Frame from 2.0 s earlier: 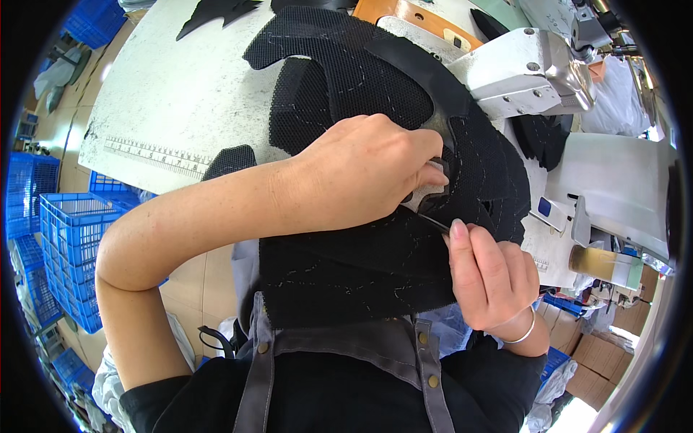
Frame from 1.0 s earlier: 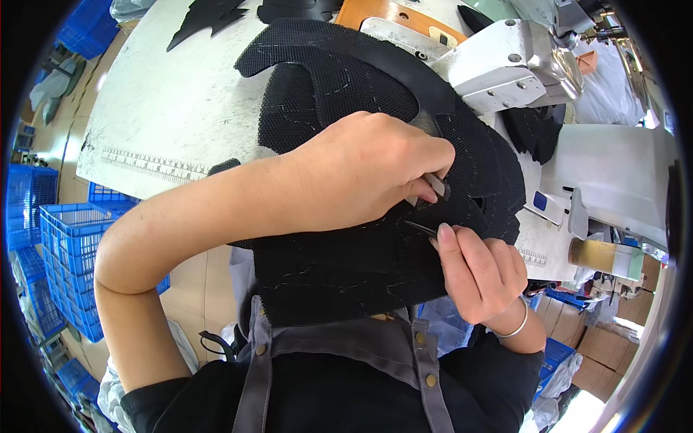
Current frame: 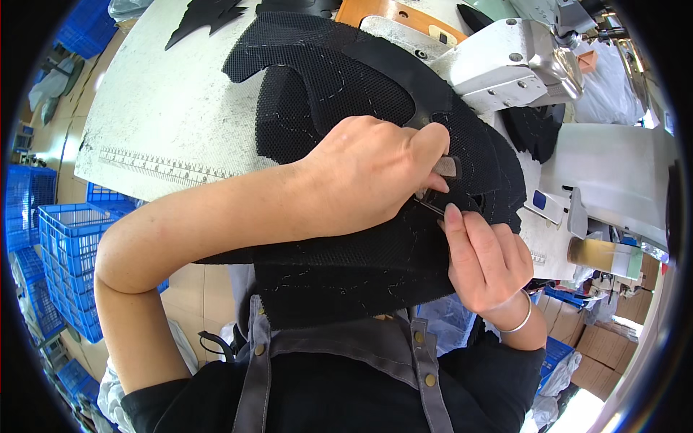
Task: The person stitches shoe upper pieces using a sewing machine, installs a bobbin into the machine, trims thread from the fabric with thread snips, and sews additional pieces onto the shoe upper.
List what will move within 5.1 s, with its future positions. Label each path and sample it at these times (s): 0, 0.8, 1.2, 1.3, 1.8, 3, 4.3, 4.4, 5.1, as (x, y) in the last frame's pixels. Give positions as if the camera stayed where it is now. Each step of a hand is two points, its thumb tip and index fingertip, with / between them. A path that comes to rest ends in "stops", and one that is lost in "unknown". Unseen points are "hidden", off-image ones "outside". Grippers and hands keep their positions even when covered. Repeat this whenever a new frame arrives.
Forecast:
metal thread snips: (435, 209) (436, 211) (430, 208) (429, 208) (441, 211) (441, 205) (435, 205) (436, 205) (418, 288)
small black fabric offcut: (444, 168) (444, 168) (448, 160) (446, 159) (444, 157) (438, 144) (439, 144) (439, 143) (469, 154)
left hand: (428, 183)/(424, 159) (427, 181)/(424, 156) (428, 176)/(421, 151) (428, 174)/(419, 148) (430, 175)/(421, 147) (431, 169)/(419, 143) (432, 160)/(420, 140) (431, 158)/(418, 138) (415, 196)/(423, 182)
right hand: (459, 227)/(454, 209) (461, 224)/(458, 208) (454, 220)/(453, 208) (455, 220)/(453, 207) (463, 225)/(462, 207) (448, 220)/(457, 202) (457, 220)/(457, 205) (453, 218)/(457, 204) (411, 273)/(417, 233)

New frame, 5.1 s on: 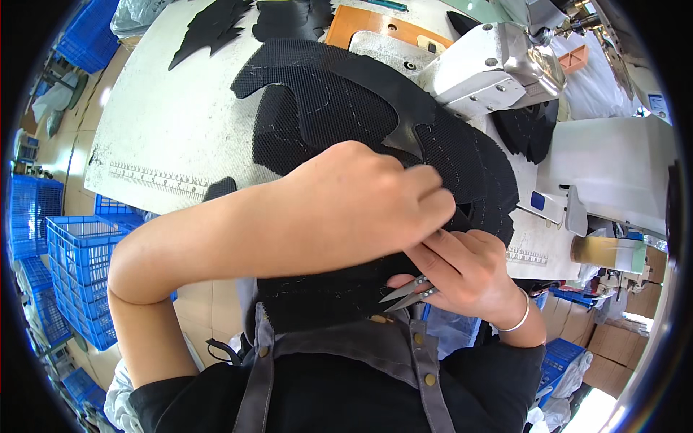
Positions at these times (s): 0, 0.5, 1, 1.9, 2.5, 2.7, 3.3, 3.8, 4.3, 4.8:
metal thread snips: (414, 291) (504, 268) (549, 281) (513, 253) (484, 179) (485, 181) (492, 209) (502, 242) (468, 249) (472, 221)
black mesh shoe upper: (444, 168) (444, 168) (439, 191) (401, 170) (384, 180) (386, 185) (387, 182) stops
small black fabric offcut: (434, 158) (449, 167) (533, 226) (557, 239) stops
left hand: (404, 202)/(411, 188) (434, 166)/(456, 151) (380, 306)/(438, 215) (435, 152)/(424, 131) (455, 156)/(453, 150) (455, 155)/(455, 151) stops
right hand: (407, 277)/(409, 238) (446, 256)/(482, 205) (543, 255)/(552, 251) (502, 228)/(520, 213) (486, 198)/(500, 162) (487, 201)/(500, 162) (479, 216)/(489, 173) (477, 214)/(490, 199) (460, 205)/(468, 192) (463, 192)/(471, 181)

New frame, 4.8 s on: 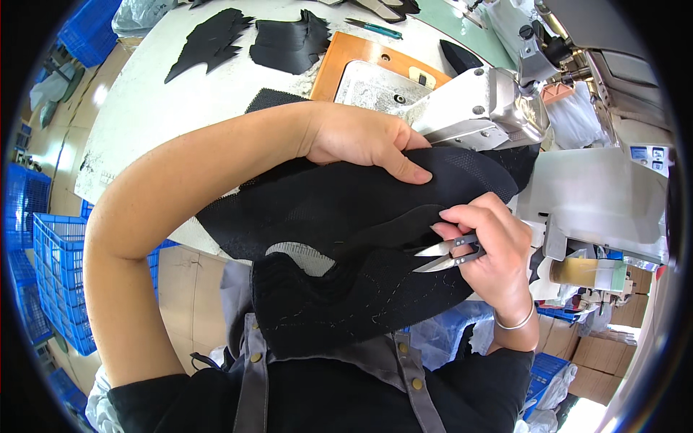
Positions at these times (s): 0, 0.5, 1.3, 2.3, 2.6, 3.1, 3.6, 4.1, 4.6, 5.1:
metal thread snips: (450, 252) (481, 219) (445, 257) (418, 244) (436, 243) (496, 252) (439, 275) (416, 288) (429, 260) (519, 259)
right hand: (443, 225)/(452, 217) (472, 237)/(490, 205) (455, 249)/(461, 222) (425, 221)/(425, 197) (431, 215)/(436, 193) (457, 213)/(468, 219) (438, 234)/(425, 202) (430, 258)/(412, 211) (418, 221)/(424, 200) (489, 221)/(488, 223)

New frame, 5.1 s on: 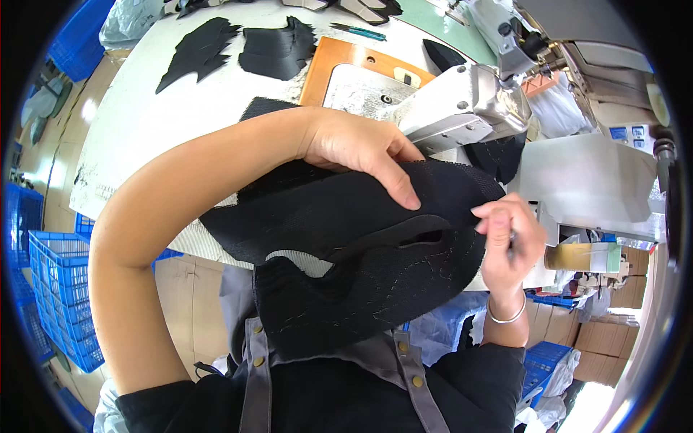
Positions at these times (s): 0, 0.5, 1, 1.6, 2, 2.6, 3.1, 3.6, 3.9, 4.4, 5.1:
metal thread snips: (511, 245) (435, 260) (471, 276) (453, 225) (446, 218) (546, 236) (583, 238) (582, 226) hidden hidden hidden
black mesh shoe upper: (363, 210) (365, 205) (369, 202) (366, 201) (367, 202) (381, 209) (443, 220) (387, 210) (388, 210) (392, 200) (451, 146)
left hand: (413, 205)/(421, 200) (405, 195)/(418, 192) (401, 189)/(417, 184) (401, 188)/(418, 179) (399, 189)/(416, 182) (401, 202)/(402, 187) (404, 273)/(454, 236) (372, 316)/(409, 253) (346, 312)/(404, 240) (377, 256)/(441, 261) (399, 164)/(479, 119)
right hand: (480, 210)/(479, 212) (427, 227)/(441, 220) (455, 245)/(472, 235) (440, 232)/(470, 220) (437, 227)/(462, 220) (534, 250)/(552, 241) (577, 229)/(590, 232) (579, 224)/(588, 225) (574, 233)/(582, 229) (480, 225)/(507, 151) (518, 129)/(518, 104)

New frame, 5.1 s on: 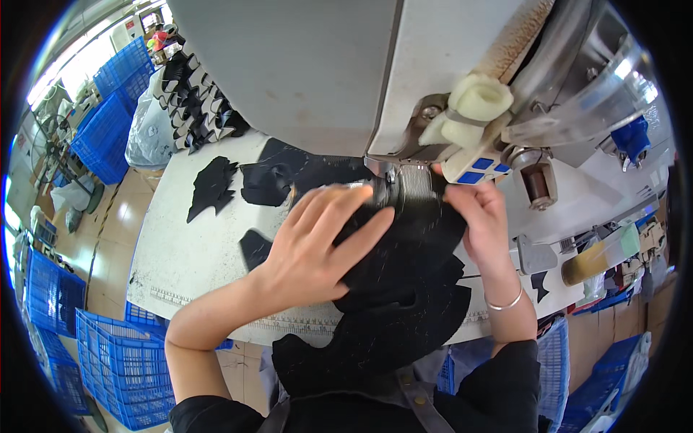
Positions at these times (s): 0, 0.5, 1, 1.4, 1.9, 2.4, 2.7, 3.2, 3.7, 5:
black mesh shoe upper: (390, 233) (392, 215) (392, 221) (392, 220) (366, 216) (366, 216) (380, 224) (404, 219) (412, 217) (386, 226)
black leather overlay piece: hidden hidden hidden hidden hidden (270, 179) (320, 229) (369, 240) (380, 242) (371, 261)
left hand: (345, 262)/(382, 215) (362, 267)/(382, 209) (354, 277)/(380, 220) (354, 274)/(381, 216) (248, 180)/(252, 161) (263, 206)/(265, 193) (292, 241)/(294, 208) (358, 244)/(365, 232) (366, 243)/(373, 230) (384, 207)/(371, 220)
right hand: (449, 191)/(442, 168) (442, 229)/(421, 199) (435, 244)/(416, 206) (436, 238)/(417, 200) (492, 218)/(483, 196) (445, 271)/(435, 259) (380, 291)/(372, 275) (383, 277)/(368, 258) (382, 271)/(384, 275) (400, 252)/(398, 284)

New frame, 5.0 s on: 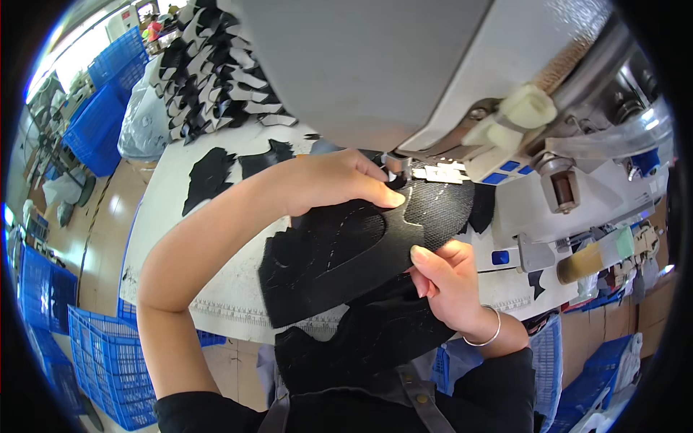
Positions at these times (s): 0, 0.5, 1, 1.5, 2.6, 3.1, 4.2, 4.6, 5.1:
black mesh shoe upper: (395, 222) (389, 220) (382, 218) (377, 216) (375, 221) (366, 215) (401, 201) (405, 200) (395, 194)
black leather overlay piece: (381, 258) (379, 257) (370, 252) (380, 249) (391, 242) (380, 233) (432, 211) (453, 222) hidden
left hand: (396, 203)/(380, 215) (398, 201)/(373, 216) (394, 198)/(371, 210) (391, 187)/(390, 196) (398, 193)/(391, 192) (399, 189)/(387, 180) (368, 203)/(378, 202) (364, 190)/(374, 189) (355, 182)/(369, 178)
right hand: (412, 249)/(408, 281) (410, 250)/(405, 276) (403, 250)/(395, 281) (413, 236)/(413, 266) (424, 215)/(430, 240) (421, 206)/(423, 232) (443, 223)/(436, 206) (431, 226)/(429, 214) (428, 219)/(423, 200)

